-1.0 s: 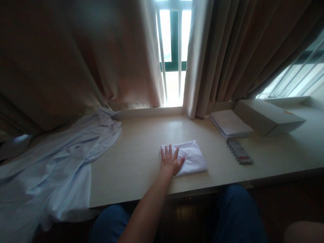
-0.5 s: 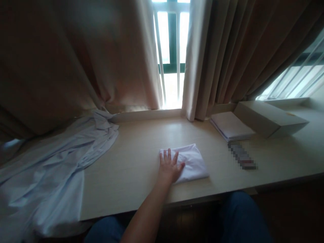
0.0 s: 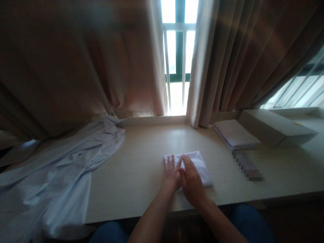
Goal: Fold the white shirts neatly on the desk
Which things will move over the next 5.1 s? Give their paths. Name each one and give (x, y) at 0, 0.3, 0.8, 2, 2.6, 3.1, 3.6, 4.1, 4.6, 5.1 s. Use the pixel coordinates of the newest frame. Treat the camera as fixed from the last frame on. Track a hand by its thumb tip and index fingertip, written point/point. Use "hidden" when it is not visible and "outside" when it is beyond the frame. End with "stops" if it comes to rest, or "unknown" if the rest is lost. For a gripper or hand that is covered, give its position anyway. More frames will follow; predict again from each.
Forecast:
left hand: (183, 171)/(181, 159) (181, 170)/(183, 160) (187, 171)/(181, 158) (176, 165)/(172, 155) (166, 191)/(163, 177) (161, 190)/(163, 178) (163, 193)/(171, 179) (173, 192)/(176, 178) (174, 189)/(177, 179) (185, 165)/(182, 156)
right hand: (178, 173)/(178, 161) (174, 179)/(178, 165) (190, 173)/(194, 161) (191, 173)/(195, 161) unknown

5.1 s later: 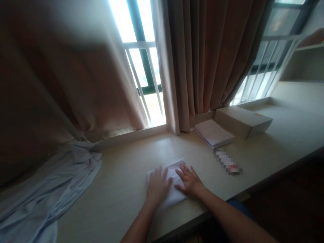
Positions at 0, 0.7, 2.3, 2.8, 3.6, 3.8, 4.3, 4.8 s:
folded white shirt: (170, 184) (169, 186) (167, 202) (168, 202) (167, 201) (166, 202) (165, 203) (165, 208)
left hand: (170, 178)/(167, 169) (155, 215)/(148, 208) (142, 181)/(141, 186) unknown

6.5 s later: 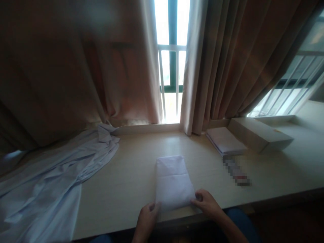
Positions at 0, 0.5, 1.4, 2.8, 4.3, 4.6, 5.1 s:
left hand: (161, 202)/(161, 209) (164, 205)/(160, 213) (169, 169)/(164, 161) (162, 195)/(161, 200) (170, 168)/(162, 161) (162, 161)/(160, 161) (160, 161)/(160, 163)
right hand: (192, 200)/(196, 201) (193, 198)/(196, 201) (172, 168)/(175, 159) (174, 185)/(178, 172) (173, 184)/(176, 172) (187, 163)/(190, 159) (186, 156)/(185, 156)

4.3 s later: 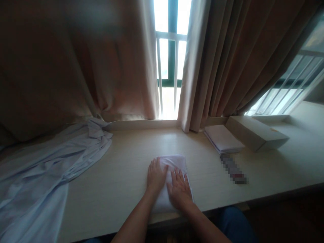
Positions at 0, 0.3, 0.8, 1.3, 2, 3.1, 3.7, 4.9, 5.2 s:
left hand: (166, 166)/(158, 159) (158, 159)/(156, 159) (156, 159)/(156, 161) (158, 159)/(158, 156) (158, 159)/(158, 156) (157, 160)/(158, 157) (157, 160)/(157, 156) (168, 169)/(164, 160) (168, 169)/(164, 159)
right hand: (170, 183)/(172, 170) (184, 161)/(187, 157) (183, 154)/(182, 153) (183, 156)/(180, 155) (180, 151)/(181, 154) (181, 151)/(182, 152) (181, 150)/(182, 151) (171, 172)/(172, 161) (172, 183)/(175, 171)

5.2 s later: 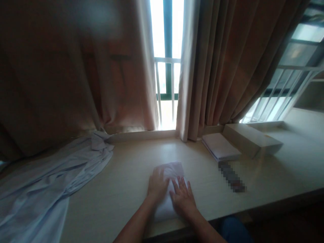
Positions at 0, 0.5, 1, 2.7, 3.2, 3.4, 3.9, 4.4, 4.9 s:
folded white shirt: (169, 190) (170, 190) (173, 194) (177, 201) (180, 223) (179, 228) outside (175, 229) (191, 200)
left hand: (167, 179)/(163, 169) (169, 203)/(163, 191) (153, 237)/(151, 223) (172, 240)/(170, 222) (158, 226)/(152, 226) (162, 226)/(162, 224) outside/(168, 239) (161, 233)/(163, 210) (160, 205)/(157, 197)
right hand: (171, 192)/(173, 180) (172, 193)/(173, 181) (201, 230)/(202, 219) unknown

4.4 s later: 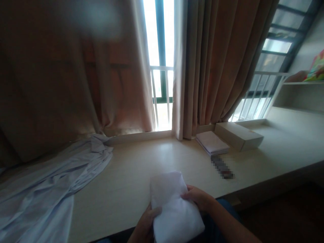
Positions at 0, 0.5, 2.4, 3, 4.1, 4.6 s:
folded white shirt: (174, 205) (186, 183) hidden hidden (210, 139) (210, 139)
left hand: (163, 208)/(163, 195) (161, 190)/(157, 186) (149, 192)/(147, 185) (148, 192)/(147, 186) (123, 189)/(125, 184) unknown
right hand: (183, 198)/(178, 190) (194, 176)/(188, 167) unknown

